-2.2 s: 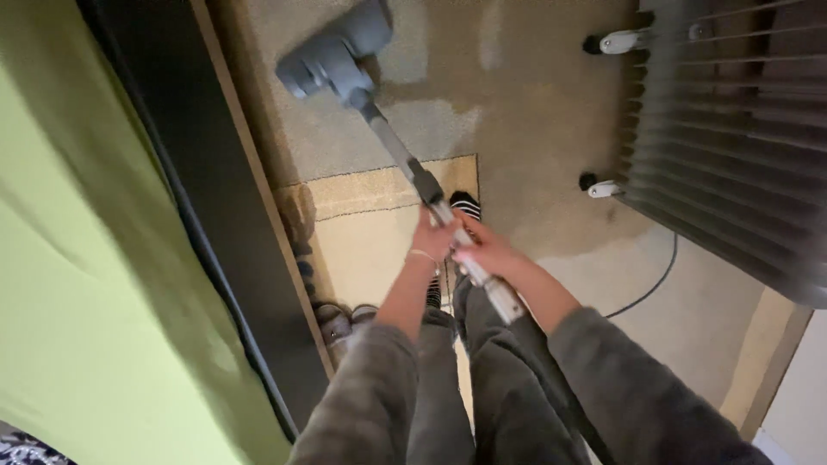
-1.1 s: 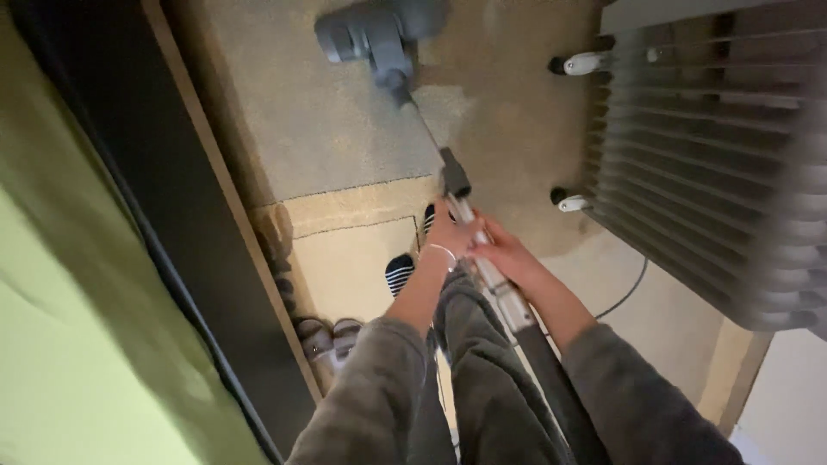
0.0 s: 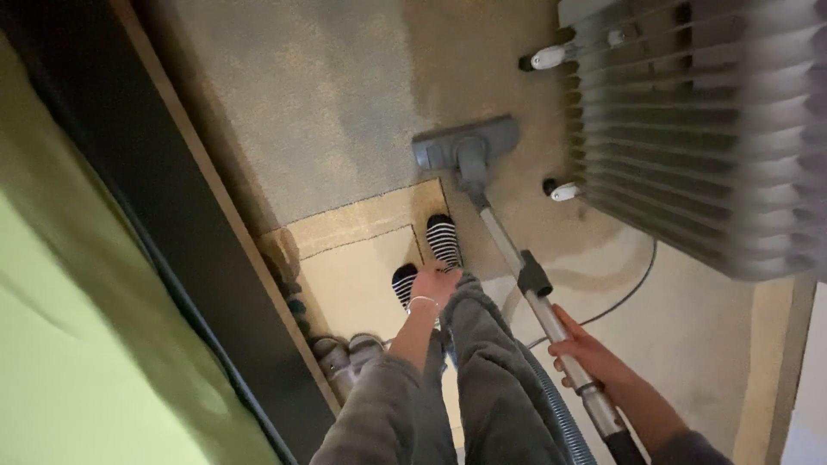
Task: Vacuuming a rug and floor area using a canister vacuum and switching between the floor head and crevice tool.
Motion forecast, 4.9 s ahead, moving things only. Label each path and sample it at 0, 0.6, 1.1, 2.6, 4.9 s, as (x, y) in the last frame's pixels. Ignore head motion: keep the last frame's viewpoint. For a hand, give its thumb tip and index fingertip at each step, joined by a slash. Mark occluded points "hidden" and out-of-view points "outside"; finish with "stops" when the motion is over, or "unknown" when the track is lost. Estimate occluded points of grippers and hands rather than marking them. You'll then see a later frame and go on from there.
vacuum wand with gray floor head: (504, 243) (461, 196) (459, 248) (364, 336) (489, 316)
dark gray vacuum hose handle: (625, 450) (556, 434) (589, 458) outside hidden
pair of gray slippers: (346, 359) (346, 359) (346, 359) (346, 359) (343, 309)
left hand: (453, 272)/(446, 268) (462, 289)/(455, 285) (500, 310)/(500, 314) (416, 344)/(426, 344) (343, 349)/(338, 341)
right hand: (547, 348)/(552, 305) (481, 293)/(490, 254) (496, 349)/(494, 302) (417, 438)/(398, 388) (561, 418)/(553, 378)

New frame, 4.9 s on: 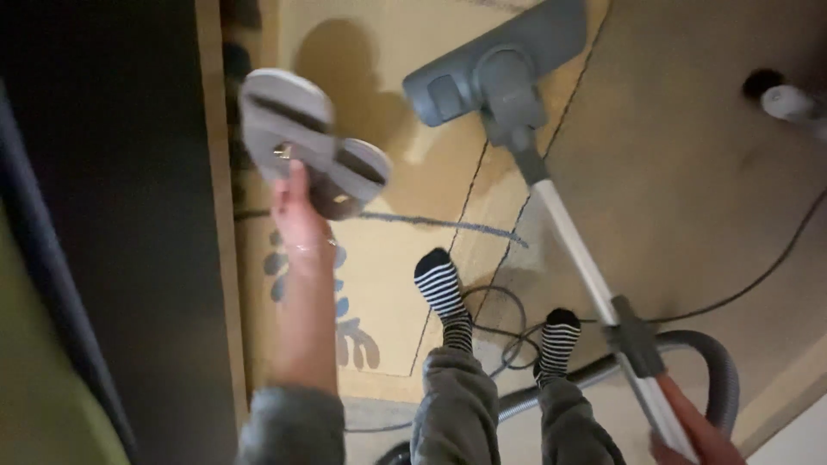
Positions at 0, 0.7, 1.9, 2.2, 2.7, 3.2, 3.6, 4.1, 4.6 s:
vacuum wand with gray floor head: (569, 239) (553, 258) (336, 250) (318, 260) (425, 318) (516, 383) (428, 358) (322, 367) (422, 421)
dark gray vacuum hose handle: hidden hidden (590, 433) (576, 450) outside outside outside outside hidden
pair of gray slippers: (310, 145) (691, 178) stops
left hand: (301, 173)/(296, 158) (791, 302)/(750, 260) (364, 243)/(363, 240) (361, 251)/(353, 245) (473, 310)/(442, 297) (568, 395)/(527, 372) (474, 360)/(444, 338) (373, 352)/(346, 327) (470, 440)/(440, 409)
right hand: (643, 443)/(649, 373) (618, 446)/(601, 395) (457, 375)/(413, 303) (439, 382)/(393, 311) outside/(520, 409) outside outside/(507, 421) outside/(384, 415) outside

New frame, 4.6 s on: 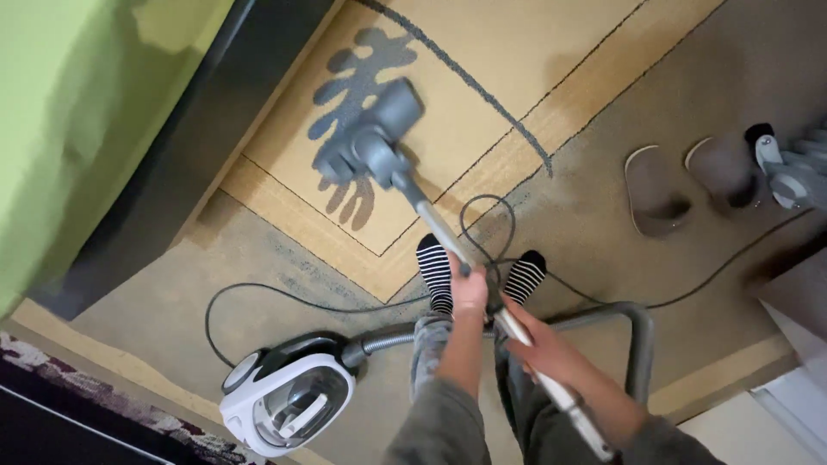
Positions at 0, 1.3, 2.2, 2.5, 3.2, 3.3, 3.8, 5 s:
vacuum wand with gray floor head: (443, 235) (387, 278) (335, 286) (407, 325) (459, 332) (461, 302) (506, 301) (529, 283)
left hand: (477, 268)/(448, 248) (428, 298)/(404, 290) (368, 301)/(365, 302) (429, 334)/(428, 326) (507, 350)/(474, 340) (509, 317)/(473, 305) (549, 322)/(512, 309) (580, 315)/(536, 302)
right hand: (505, 340)/(502, 294) (456, 364)/(447, 318) (386, 371)/(379, 323) (469, 413)/(461, 365) (528, 420)/(522, 372) (518, 382)/(515, 337) (565, 400)/(565, 361) (585, 380)/(582, 352)

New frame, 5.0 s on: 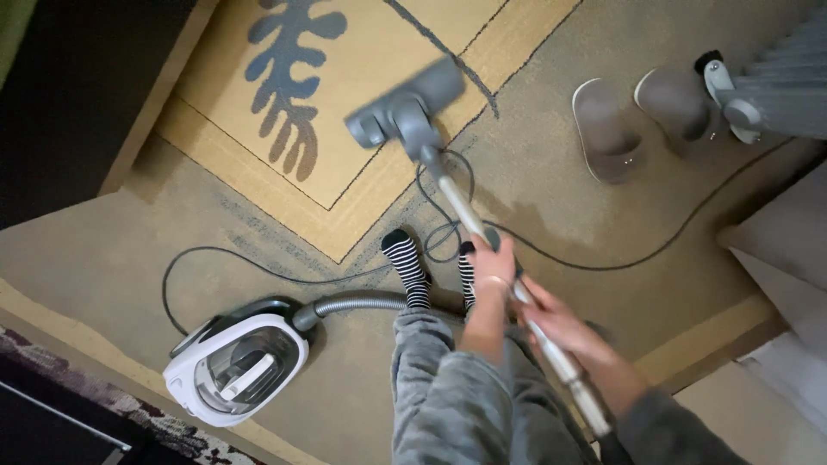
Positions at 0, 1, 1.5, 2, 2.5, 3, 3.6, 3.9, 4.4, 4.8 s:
vacuum wand with gray floor head: (463, 211) (451, 196) (445, 182) (479, 210) (425, 106) (356, 149) (293, 249) (226, 224) (311, 259) (420, 251)
dark gray vacuum hose handle: hidden (599, 426) (588, 428) (574, 412) (559, 395) (491, 410) hidden hidden hidden hidden
left hand: (513, 239)/(475, 235) (494, 227)/(464, 222) (494, 211)/(459, 207) (522, 254)/(487, 242) (468, 137)/(442, 137) (395, 177)/(380, 179) (337, 266)/(337, 269) (265, 234)/(270, 246) (352, 276)/(350, 281) (470, 277)/(458, 275)
right hand: (519, 307)/(522, 284) (502, 290)/(507, 263) (492, 278)/(500, 253) (524, 311)/(529, 293) (460, 206)/(475, 178) (394, 247)/(407, 216) (336, 314)/(343, 286) (272, 277)/(279, 249) (358, 322)/(366, 296) (480, 327)/(492, 295)

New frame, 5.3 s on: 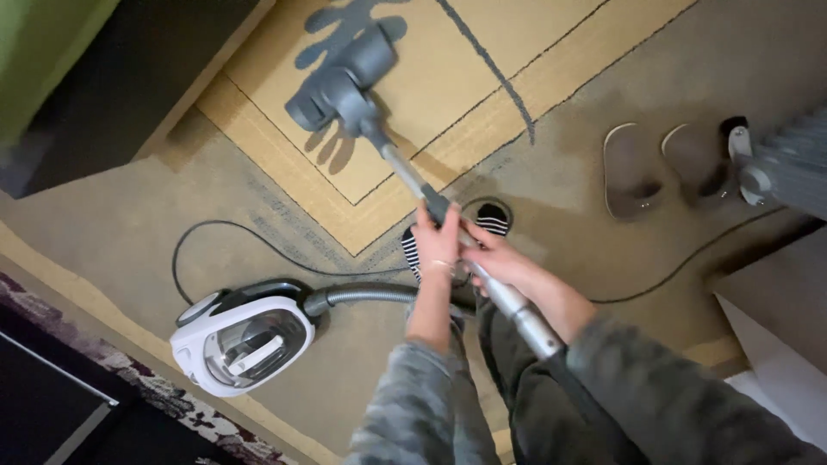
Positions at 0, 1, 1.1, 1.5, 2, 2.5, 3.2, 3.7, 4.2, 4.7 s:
vacuum wand with gray floor head: (407, 173) (488, 217) (484, 208) (471, 165) (462, 110) (544, 155) outside (590, 15) outside outside
dark gray vacuum hose handle: (581, 394) (612, 397) (614, 397) (626, 398) (593, 362) (666, 412) (591, 233) (633, 243) (682, 256) (684, 250)
left hand: (459, 208)/(426, 202) (543, 269)/(505, 252) (540, 266)/(501, 247) (528, 214)/(484, 197) (500, 165)/(459, 153) (579, 223)/(542, 207) (528, 28)/(488, 27) (623, 105)/(578, 101) (630, 21)/(586, 21) (630, 16)/(577, 24)
right hand: (460, 257)/(463, 225) (540, 311)/(535, 285) (540, 308)/(537, 284) (522, 270)/(524, 244) (504, 230)/(503, 186) (582, 266)/(588, 241) (542, 63)/(543, 26) (607, 158)/(609, 144) (604, 84)/(612, 59) (627, 53)/(627, 33)

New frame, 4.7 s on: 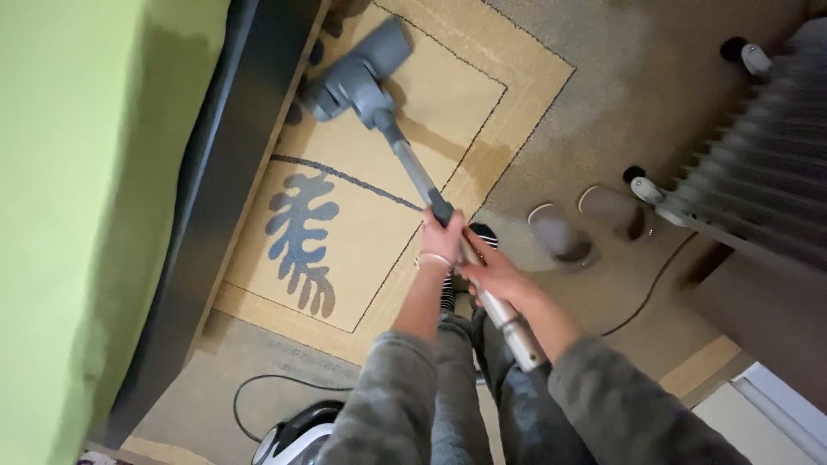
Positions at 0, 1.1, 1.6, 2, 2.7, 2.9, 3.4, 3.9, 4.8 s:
vacuum wand with gray floor head: (416, 172) (412, 306) (290, 414) (230, 457) (253, 402) (259, 386) (243, 348) stops
dark gray vacuum hose handle: (548, 394) hidden outside outside (380, 345) (363, 327) (313, 300) (310, 303) (415, 224)
left hand: (467, 211)/(441, 208) (452, 348)/(469, 351) (303, 436)/(326, 433) outside (249, 430)/(262, 426) (255, 411)/(265, 401) (268, 388)/(266, 393) outside (292, 430)/(273, 428)
right hand: (458, 268)/(465, 232) (510, 416)/(492, 383) outside outside (404, 379)/(399, 351) (384, 355)/(378, 327) (339, 312)/(322, 298) (338, 315)/(325, 298) (434, 252)/(437, 233)

